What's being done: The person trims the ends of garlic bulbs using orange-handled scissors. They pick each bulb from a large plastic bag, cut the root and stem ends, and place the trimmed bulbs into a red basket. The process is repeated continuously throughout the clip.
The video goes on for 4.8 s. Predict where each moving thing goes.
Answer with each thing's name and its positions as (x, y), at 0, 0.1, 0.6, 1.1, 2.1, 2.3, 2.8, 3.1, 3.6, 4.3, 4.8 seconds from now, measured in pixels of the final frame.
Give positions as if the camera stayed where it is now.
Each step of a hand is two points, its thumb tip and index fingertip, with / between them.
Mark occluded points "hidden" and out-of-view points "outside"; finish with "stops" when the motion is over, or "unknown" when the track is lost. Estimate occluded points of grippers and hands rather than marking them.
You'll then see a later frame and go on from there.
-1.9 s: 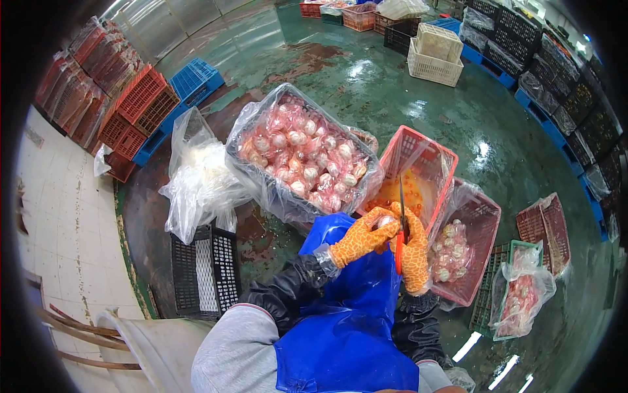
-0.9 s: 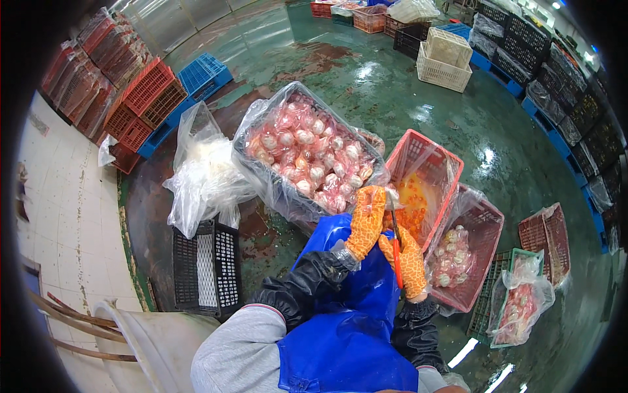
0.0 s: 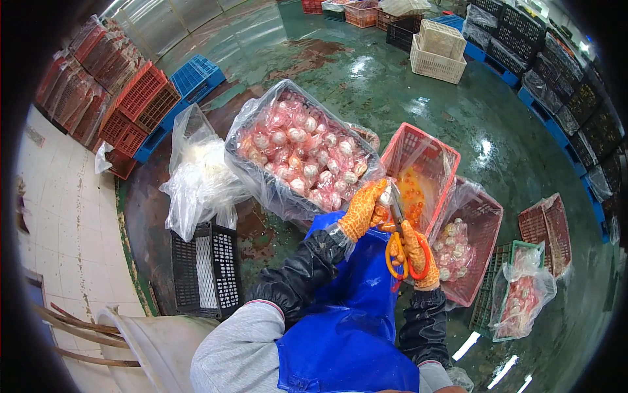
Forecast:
orange-handled scissors: (401, 228) (400, 227) (390, 223) (444, 247) (441, 251) (448, 258) (423, 239) (376, 219) (420, 231) (404, 225) (384, 234)
plastic-wrapped white bulb: (386, 195) (385, 193) (379, 183) hidden hidden hidden hidden hidden hidden hidden hidden
plastic-wrapped white bulb: hidden hidden hidden hidden hidden hidden (328, 174) (366, 190) (404, 215) (370, 213) (378, 193)
left hand: (380, 180)/(388, 189) (378, 177)/(388, 184) (387, 185)/(376, 182) (344, 170)/(326, 152) (281, 121)/(259, 120) (279, 120)/(268, 119) (297, 169)/(305, 170) (336, 176)/(349, 178) (383, 217)/(388, 207) (382, 210)/(390, 215) (366, 188)/(370, 190)
right hand: (407, 225)/(387, 230) (408, 221)/(386, 227) (401, 207)/(384, 223) (429, 251)/(433, 239) (436, 252)/(435, 242) (444, 258)/(440, 250) (416, 232)/(431, 213) (383, 227)/(387, 202) (406, 228)/(410, 213) (389, 226)/(394, 213) (368, 240)/(385, 218)

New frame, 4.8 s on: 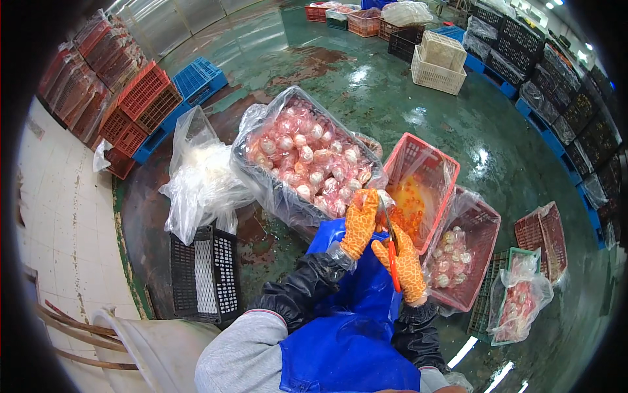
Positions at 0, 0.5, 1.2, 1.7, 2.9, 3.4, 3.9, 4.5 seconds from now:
orange-handled scissors: (391, 241) (396, 238) (403, 231) (397, 230) (434, 251) (417, 236) (404, 230) (415, 229)
plastic-wrapped white bulb: hidden hidden hidden hidden (328, 158) (403, 230) (379, 227) (393, 223)
left hand: (374, 195)/(377, 198) (384, 194)/(387, 195) (384, 187)/(388, 191) (390, 194)/(384, 191) (316, 164)/(319, 167) (386, 236)/(395, 247) (369, 209)/(384, 212) (390, 215)/(398, 211)
right hand: (375, 247)/(392, 225) (382, 242)/(392, 229) (420, 222)/(392, 224) (406, 221)/(391, 230) (437, 246)/(432, 235) (402, 236)/(412, 217) (396, 232)/(413, 216) (407, 227)/(410, 214)

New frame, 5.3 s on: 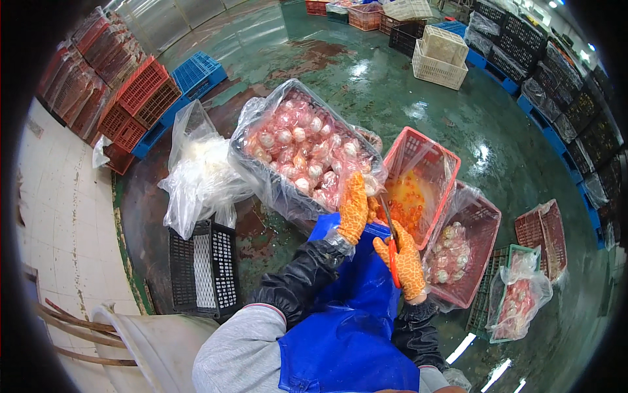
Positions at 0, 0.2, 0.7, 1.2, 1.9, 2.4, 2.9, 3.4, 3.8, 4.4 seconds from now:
orange-handled scissors: (392, 239) (390, 238) (398, 235) (398, 225) (442, 263) (422, 254) (406, 230) (418, 225) (413, 228) (393, 237)
plastic-wrapped white bulb: (369, 184) (385, 194) (389, 195) (385, 188) hidden hidden hidden hidden hidden hidden
plastic-wrapped white bulb: hidden hidden hidden hidden hidden (323, 157) (373, 204) (387, 217) (377, 205) (383, 196)
left hand: (357, 180)/(369, 192) (375, 192)/(378, 192) (378, 188)/(387, 201) (389, 182)/(388, 188) (305, 163)/(289, 146) (309, 159)/(311, 157) (359, 199)/(368, 197) (393, 222)/(394, 210) (372, 202)/(377, 213) (376, 196)/(378, 197)
right hand: (378, 244)/(395, 224) (373, 240)/(387, 222) (388, 238)/(388, 232) (409, 212)/(386, 222) (429, 266)/(432, 253) (416, 247)/(422, 233) (400, 228)/(406, 211) (405, 223)/(413, 210) (396, 228)/(407, 212) (381, 240)/(382, 236)

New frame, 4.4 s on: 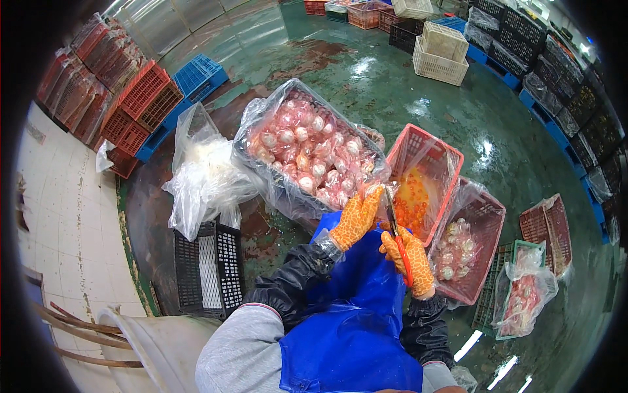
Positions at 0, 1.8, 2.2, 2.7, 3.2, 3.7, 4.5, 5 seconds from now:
orange-handled scissors: (395, 234) (449, 264) (448, 268) (423, 240) (432, 258) (439, 255) (405, 222) (410, 222)
plastic-wrapped white bulb: hidden hidden hidden hidden hidden (317, 179) (371, 198) (386, 217)
left hand: (378, 194)/(379, 194) (320, 141)/(289, 121) (295, 122)/(290, 121) (289, 163)/(294, 166) (298, 153)/(288, 142) (310, 168)/(312, 168) (367, 206)/(369, 189) (391, 216)/(392, 221)
right hand: (384, 237)/(385, 234) (437, 269)/(440, 256) (441, 269)/(444, 256) (412, 244)/(415, 231) (425, 256)/(427, 245) (434, 257)/(435, 248) (394, 222)/(407, 205) (398, 221)/(407, 207)

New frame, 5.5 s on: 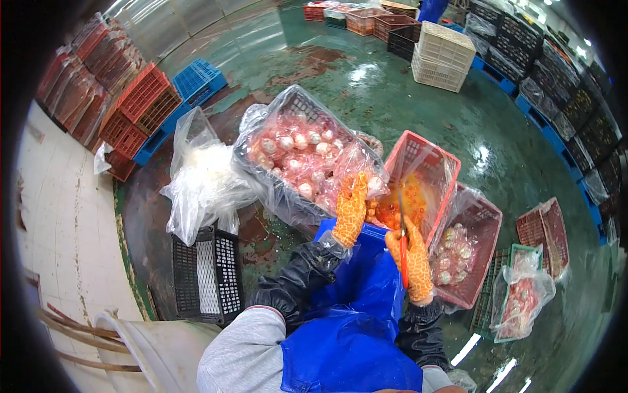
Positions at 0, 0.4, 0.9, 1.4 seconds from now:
plastic-wrapped white bulb: (374, 185) (383, 191) (385, 198) (390, 185)
left hand: (362, 179)/(370, 186) (377, 188)/(381, 186) (380, 190)/(388, 201) (395, 191)/(385, 194)
right hand: (394, 235)/(398, 219) (379, 238)/(385, 227) (397, 236)/(392, 234) (412, 215)/(393, 228)

